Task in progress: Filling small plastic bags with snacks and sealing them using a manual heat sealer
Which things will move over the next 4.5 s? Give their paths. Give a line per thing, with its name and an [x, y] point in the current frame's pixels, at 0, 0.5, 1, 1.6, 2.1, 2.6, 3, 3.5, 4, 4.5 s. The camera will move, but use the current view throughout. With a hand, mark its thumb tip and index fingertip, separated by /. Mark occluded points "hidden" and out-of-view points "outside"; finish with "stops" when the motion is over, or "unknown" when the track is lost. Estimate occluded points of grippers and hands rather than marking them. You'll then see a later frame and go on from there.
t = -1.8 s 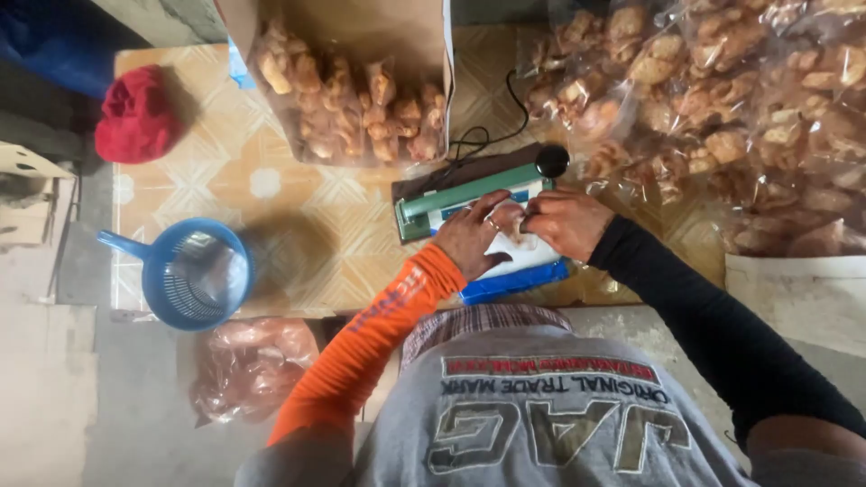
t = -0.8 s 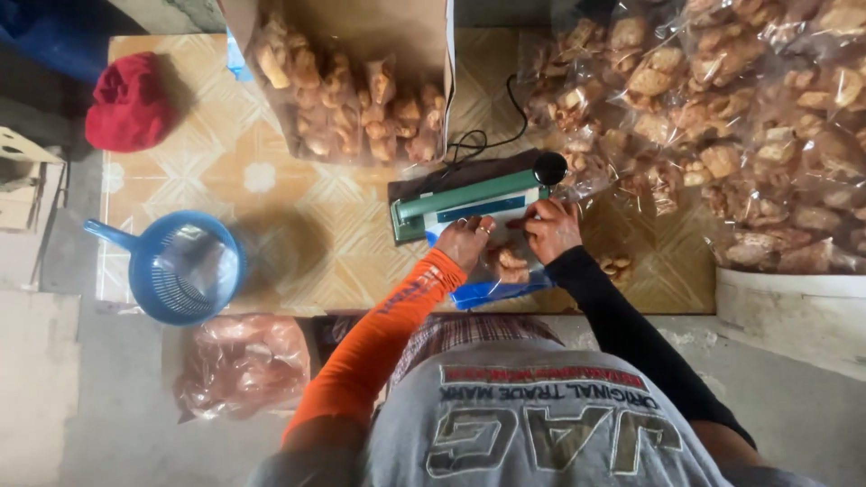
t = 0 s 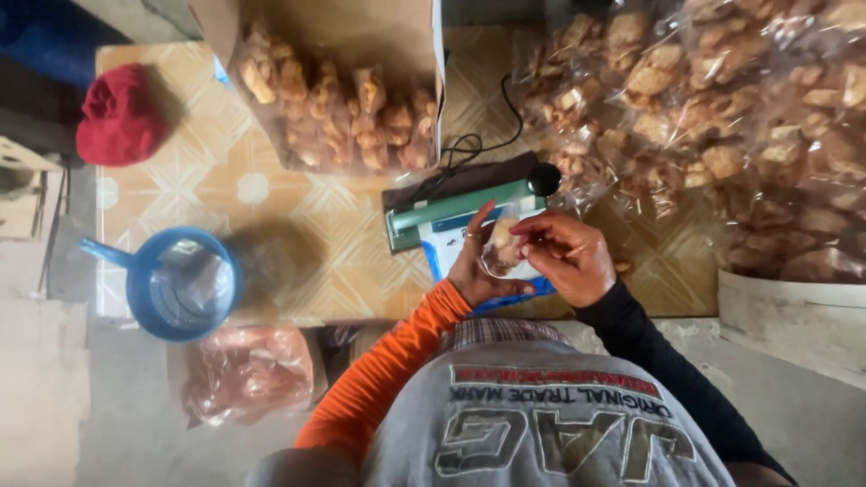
small clear bag of snacks: [505, 245] [523, 213] [509, 248] [490, 254] [507, 269] [497, 247] [499, 231] stops
left hand: [536, 298]/[495, 203] [524, 266]/[522, 186] [513, 276]/[528, 215] [495, 269]/[488, 271] [488, 239]/[481, 238] [479, 181]/[471, 179] [489, 208]/[483, 181] [476, 184]/[478, 174] [374, 108]/[345, 79] [318, 90]/[299, 81]
right hand: [518, 249]/[518, 229] [600, 179]/[582, 166] [545, 231]/[536, 233] [521, 240]/[519, 244] [530, 231]/[533, 234] [517, 218]/[504, 217] [552, 143]/[548, 142] [521, 168]/[514, 158] [524, 162]/[512, 151] [534, 146]/[523, 133]

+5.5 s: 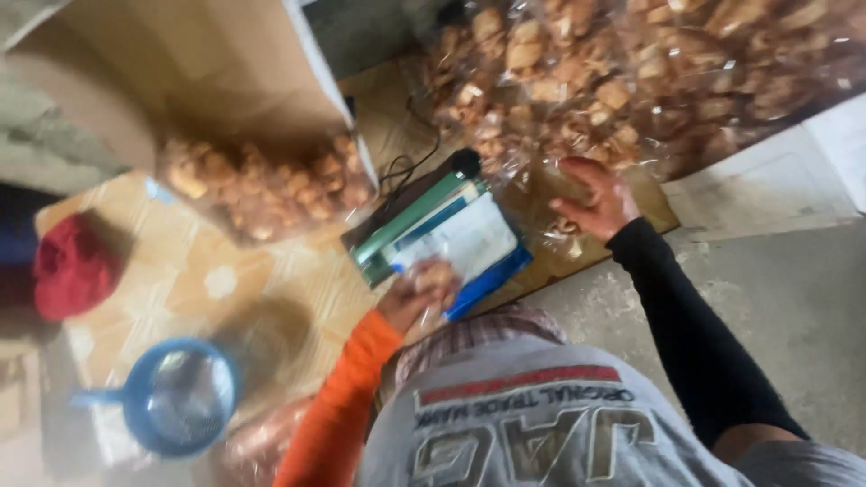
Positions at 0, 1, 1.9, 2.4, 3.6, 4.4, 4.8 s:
small clear bag of snacks: [430, 284] [454, 245] [463, 243] [469, 250] [458, 221] stops
left hand: [453, 304]/[451, 271] [460, 276]/[455, 242] [462, 250]/[457, 259] [441, 228]/[436, 229] [437, 205]/[424, 176] [363, 181]/[350, 178] [317, 150]/[297, 131]
right hand: [556, 205]/[567, 164] [477, 233]/[489, 233] [489, 234]/[490, 237] [468, 215]/[472, 216] [447, 165]/[439, 163] [453, 157]/[443, 154] [447, 150]/[443, 141]

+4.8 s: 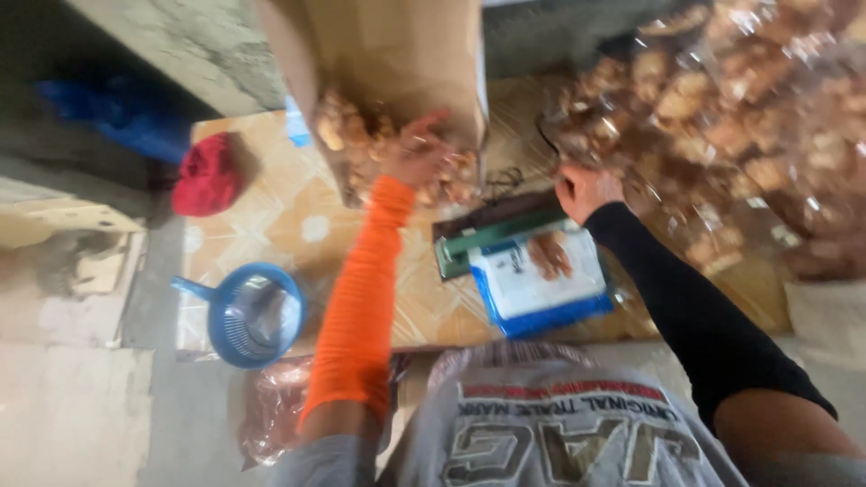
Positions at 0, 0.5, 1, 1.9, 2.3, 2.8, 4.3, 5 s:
green manual heat sealer: [503, 233] [511, 231] [511, 231] [511, 231] [511, 231] [511, 231] [523, 238] [519, 228]
small clear bag of snacks: [453, 165] [501, 317] [529, 284] [556, 286] [573, 322] [555, 286] [550, 273] [550, 262]
left hand: [440, 147]/[429, 126] [507, 259]/[537, 291] [531, 341]/[546, 284] [544, 296]/[543, 294] [539, 325]/[540, 327] [525, 268]/[525, 265] [536, 212]/[538, 208] [533, 245]/[523, 226]
right hand: [564, 185]/[562, 175] [561, 273]/[531, 265] [606, 262]/[587, 239] [583, 281]/[586, 284] [618, 313]/[616, 311] [568, 250]/[563, 251] [606, 158]/[603, 151] [569, 186]/[556, 186]

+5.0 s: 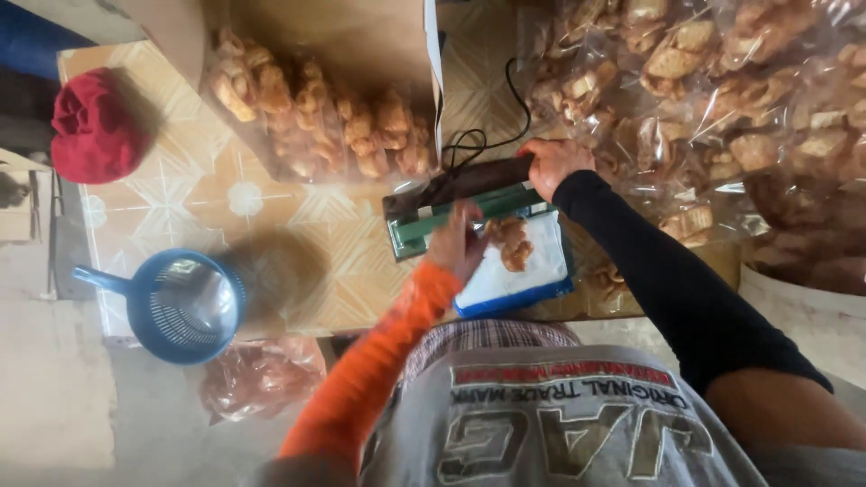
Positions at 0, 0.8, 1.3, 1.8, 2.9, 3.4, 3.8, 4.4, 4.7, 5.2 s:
green manual heat sealer: [476, 207] [466, 213] [462, 225] stops
small clear bag of snacks: [509, 243] [503, 233] [541, 285] hidden hidden hidden hidden hidden hidden hidden
small clear bag of snacks: hidden hidden hidden [219, 108] [532, 282] [534, 271] [551, 283] [541, 288] [541, 303] [510, 271]
left hand: [491, 229]/[481, 207] [513, 235]/[510, 225] [549, 325]/[555, 276] [254, 123]/[205, 90] [461, 213]/[496, 217] [529, 302]/[528, 231] [538, 329]/[564, 248] [514, 352]/[547, 306] [537, 336]/[554, 281] [491, 283]/[483, 288]
right hand: [535, 155]/[521, 151] [539, 156]/[524, 142] [559, 286]/[562, 275] [675, 180]/[712, 131] [482, 318]/[556, 222] [526, 299]/[571, 237] [604, 280]/[590, 254] [619, 262]/[584, 245] [583, 306]/[578, 302] [546, 272]/[556, 276]

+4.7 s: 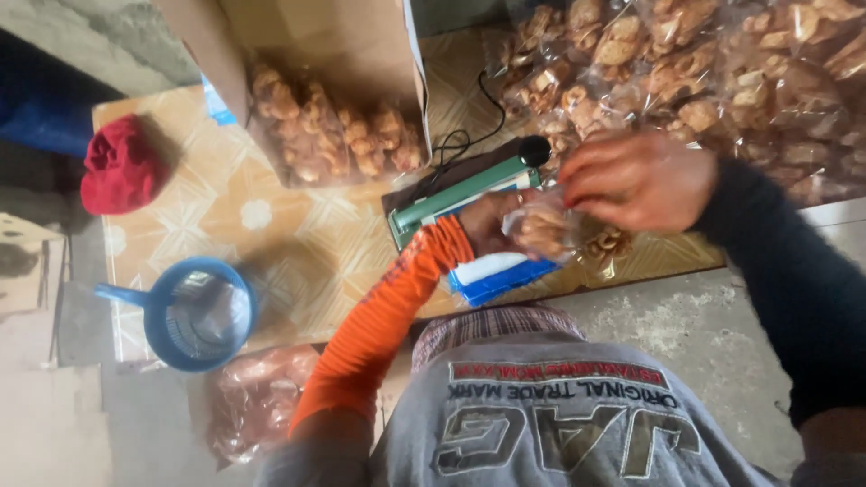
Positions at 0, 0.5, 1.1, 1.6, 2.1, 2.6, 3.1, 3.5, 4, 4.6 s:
small clear bag of snacks: [539, 227] [510, 225] [516, 210] [519, 250] [509, 245] [510, 222] [532, 212] [530, 227] [528, 231] [525, 259]
left hand: [541, 262]/[548, 210] [493, 238]/[487, 243] [514, 217]/[506, 224] [503, 220]/[499, 222] [484, 217]/[477, 215] [500, 199]/[503, 218] [529, 259]/[526, 207] [522, 263]/[532, 188] [521, 238]/[506, 241] [493, 231]/[496, 224]
right hand: [575, 216]/[570, 215] [541, 219]/[551, 224] [531, 212]/[533, 223] [539, 213]/[544, 220] [516, 203]/[517, 205] [533, 226]/[535, 213] [592, 149]/[561, 155] [561, 218]/[560, 217] [554, 228]/[557, 229] [529, 216]/[531, 219]

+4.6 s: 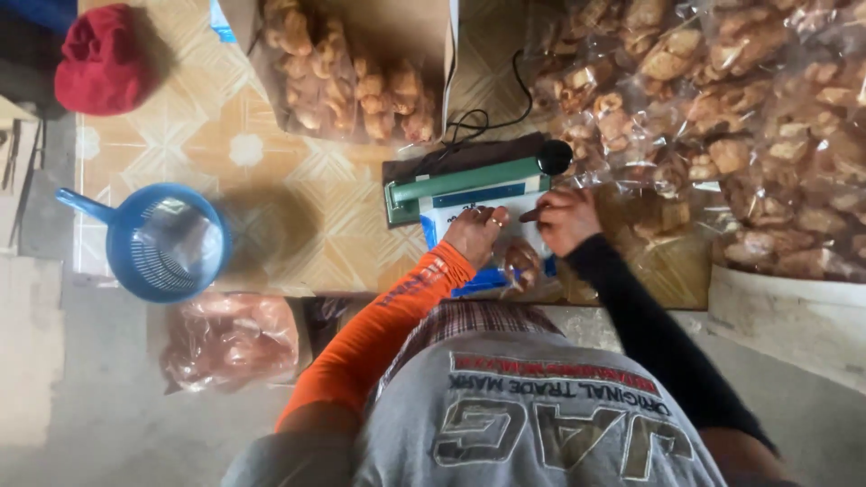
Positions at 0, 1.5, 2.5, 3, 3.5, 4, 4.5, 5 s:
green manual heat sealer: [465, 181] [477, 167] [486, 190] [471, 192] stops
small clear bag of snacks: [520, 261] [510, 220] [510, 220] [511, 212] hidden hidden hidden hidden
small clear bag of snacks: hidden hidden hidden [277, 16] [452, 145] [535, 208] [568, 229] [558, 248]
left hand: [495, 226]/[499, 219] [478, 165]/[488, 137] [455, 168]/[445, 131] [290, 33]/[279, 39] [454, 100]/[471, 97] [514, 279]/[541, 225] [527, 263]/[571, 211] [532, 292]/[571, 230]
right hand: [535, 218]/[537, 222] [527, 151]/[516, 139] [540, 142]/[531, 127] [499, 224]/[530, 198] [569, 163]/[594, 91] [556, 192]/[563, 173] [609, 212]/[594, 200] [607, 250]/[585, 232]

